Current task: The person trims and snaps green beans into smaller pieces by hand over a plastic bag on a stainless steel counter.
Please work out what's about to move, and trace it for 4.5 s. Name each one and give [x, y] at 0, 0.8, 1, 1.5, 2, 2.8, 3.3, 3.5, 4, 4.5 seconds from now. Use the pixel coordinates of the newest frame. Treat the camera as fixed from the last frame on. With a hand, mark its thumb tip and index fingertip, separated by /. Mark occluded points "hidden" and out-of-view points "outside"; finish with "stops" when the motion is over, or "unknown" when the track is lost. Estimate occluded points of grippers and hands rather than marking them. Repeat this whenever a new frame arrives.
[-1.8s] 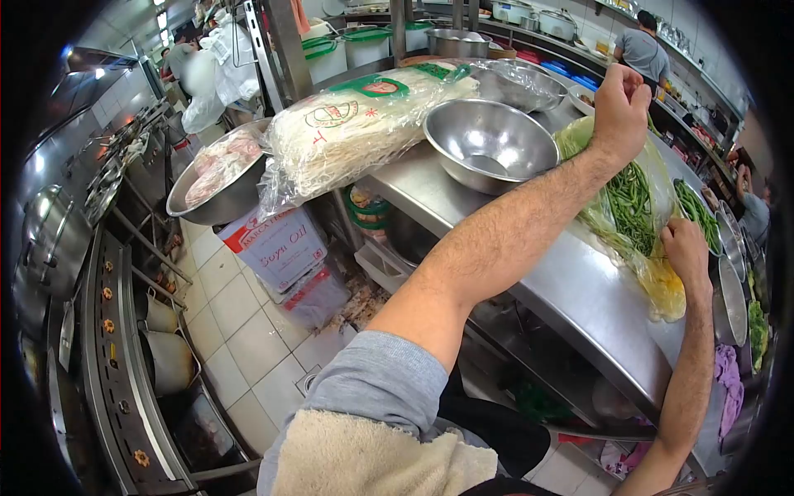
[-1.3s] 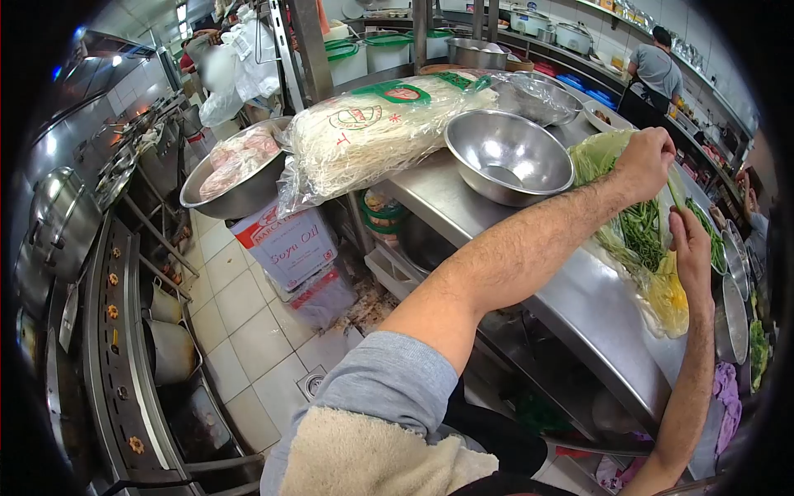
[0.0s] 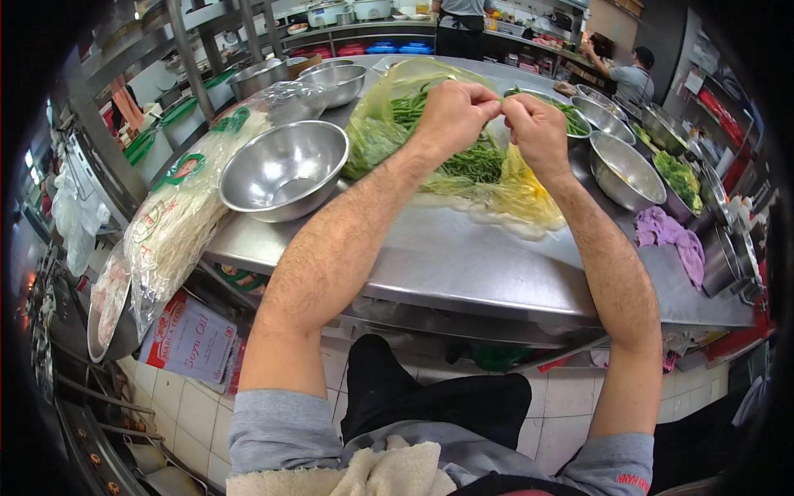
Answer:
green bean: [491, 109] [484, 127] [484, 124] [418, 66] [487, 88] hidden hidden hidden hidden hidden
green bean: hidden hidden hidden hidden hidden hidden [486, 121] [483, 120] [460, 98] [467, 90]
left hand: [501, 108]/[495, 105] [499, 101]/[496, 103] [500, 98]/[496, 101] [410, 38]/[408, 43] [470, 77]/[460, 74] [443, 172]/[445, 161] [477, 122]/[474, 113] [479, 122]/[477, 117] [462, 60]/[458, 55] [450, 52]/[448, 48]
right hand: [505, 103]/[500, 106] [503, 106]/[507, 107] [503, 107]/[508, 111] [491, 141]/[498, 142] [503, 113]/[502, 84] [563, 118]/[558, 110] [494, 124]/[496, 119] [494, 131]/[494, 125] [495, 124]/[491, 124] [489, 115]/[485, 114]

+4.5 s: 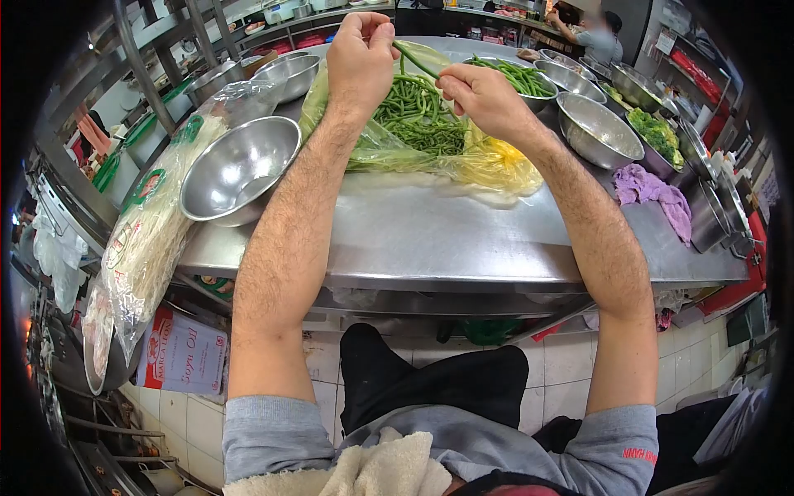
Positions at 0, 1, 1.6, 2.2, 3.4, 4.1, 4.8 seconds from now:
green bean: [417, 62] [452, 65] [433, 51] [507, 65] hidden hidden hidden
green bean: hidden hidden hidden hidden [430, 69] [427, 81] [472, 51]
left hand: [394, 26]/[392, 22] [448, 67]/[447, 60] [412, 28]/[407, 35] [412, 115]/[409, 113] [422, 53]/[418, 51] [427, 61]/[417, 59] [448, 90]/[436, 84]
right hand: [443, 85]/[440, 85] [458, 65]/[448, 78] [448, 71]/[442, 48] [515, 70]/[511, 54] [441, 80]/[439, 77] [447, 112]/[440, 105] [476, 67]/[473, 56]

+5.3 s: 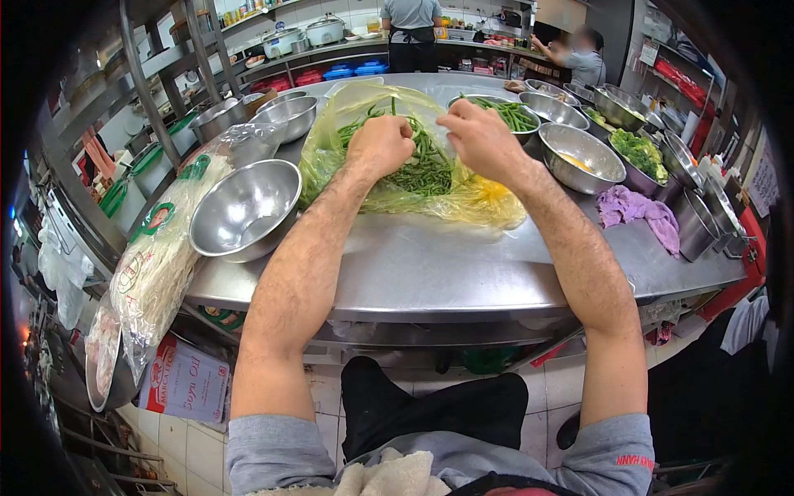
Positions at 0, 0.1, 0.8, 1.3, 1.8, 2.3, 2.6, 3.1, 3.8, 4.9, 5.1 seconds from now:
green bean: hidden [419, 127] [430, 130] [437, 135] [418, 130] [433, 130] [429, 135] [433, 132] [414, 115] hidden hidden
left hand: [403, 142]/[403, 136] [405, 130]/[406, 122] [424, 136]/[427, 125] [427, 138]/[428, 134] [414, 96]/[411, 102] [423, 117]/[430, 93] [421, 137]/[422, 136] [427, 138]/[427, 137] [412, 93]/[396, 92] [383, 146]/[373, 138] [391, 130]/[382, 120]
right hand: [453, 137]/[442, 122] [445, 142]/[437, 123] [443, 134]/[441, 133] [447, 137]/[449, 137] [430, 141]/[429, 137] [449, 133]/[446, 133] [445, 141]/[438, 139] [436, 133]/[439, 134] [421, 141]/[419, 117] [442, 151]/[434, 143] [436, 150]/[427, 124]

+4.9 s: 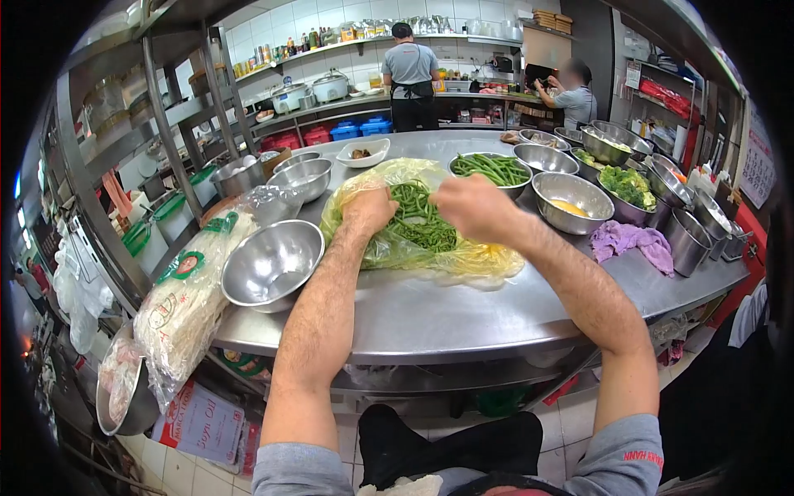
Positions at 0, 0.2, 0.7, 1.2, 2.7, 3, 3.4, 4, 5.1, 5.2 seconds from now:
green bean: hidden hidden [441, 206] [442, 215] [449, 200] [436, 194] [442, 173] hidden hidden hidden
left hand: [395, 208]/[385, 201] [401, 194]/[393, 185] [434, 216]/[429, 208] [440, 220]/[435, 216] [448, 203]/[447, 197] [437, 172]/[433, 171] [431, 160]/[430, 162] [423, 211]/[425, 206] [460, 183]/[456, 179] [458, 183]/[455, 179]
right hand: [447, 212]/[439, 205] [441, 211]/[432, 189] [458, 221]/[455, 215] [455, 227]/[454, 221] [456, 197]/[454, 197] [448, 208]/[446, 205] [447, 198]/[449, 181] [492, 182]/[485, 174] [446, 200]/[446, 195] [448, 198]/[443, 197]

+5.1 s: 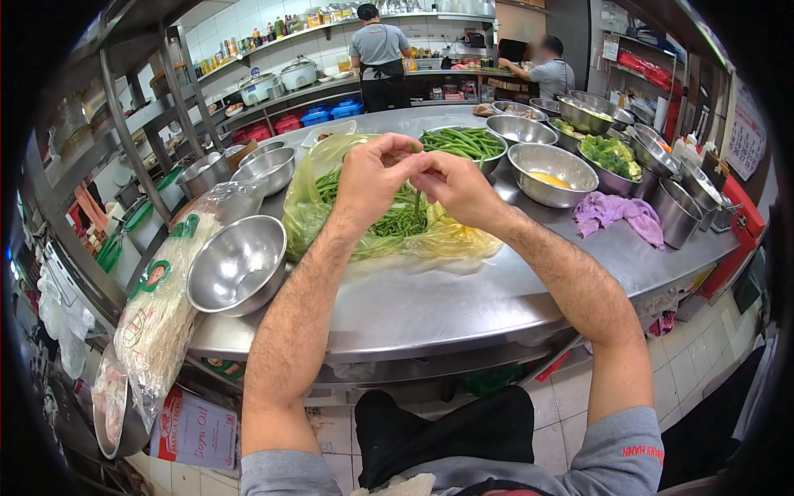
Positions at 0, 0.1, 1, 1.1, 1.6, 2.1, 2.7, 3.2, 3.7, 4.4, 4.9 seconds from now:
green bean: [418, 192] [416, 186] [415, 174] [417, 178] [422, 164] [400, 164] [417, 171] [418, 179] [424, 164] [452, 94] [453, 133]
left hand: [424, 159]/[421, 156] [422, 160]/[419, 155] [411, 184]/[410, 178] [414, 185]/[411, 181] [418, 170]/[419, 165] [389, 136]/[384, 136] [412, 177]/[409, 169] [417, 184]/[415, 177] [420, 166]/[418, 167] [404, 182]/[390, 171] [382, 212]/[386, 205]
right hand: [411, 179]/[411, 174] [413, 177]/[408, 177] [428, 180]/[431, 176] [430, 185]/[434, 181] [426, 160]/[424, 173] [410, 179]/[400, 183] [424, 174]/[424, 177] [428, 182]/[426, 182] [430, 168]/[422, 178] [474, 113]/[467, 99] [467, 135]/[469, 134]

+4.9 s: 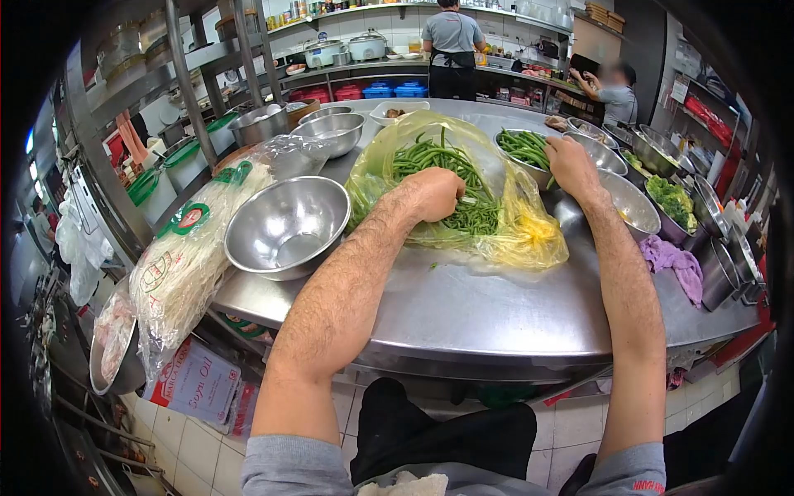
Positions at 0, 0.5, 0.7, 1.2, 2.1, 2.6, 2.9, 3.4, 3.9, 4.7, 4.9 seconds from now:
green bean: hidden hidden [470, 164] [492, 146] [495, 156] [504, 143] [497, 159] [501, 164] [494, 153] hidden hidden
left hand: [452, 203]/[456, 196] [456, 203]/[457, 195] [472, 172]/[466, 153] [497, 160]/[492, 142] [494, 146]/[482, 144] [503, 148]/[500, 142] [491, 158]/[491, 151] [494, 170]/[486, 166] [489, 130]/[481, 132] [471, 194]/[465, 182] [470, 202]/[466, 189]
right hand: [550, 146]/[551, 145] [542, 116]/[546, 121] [533, 117]/[539, 118] [489, 134]/[490, 138] [498, 170]/[494, 171] [490, 172]/[482, 175] [509, 166]/[502, 152] [505, 172]/[501, 176] [492, 168]/[489, 173] [483, 238]/[472, 232] [490, 483]/[459, 479]

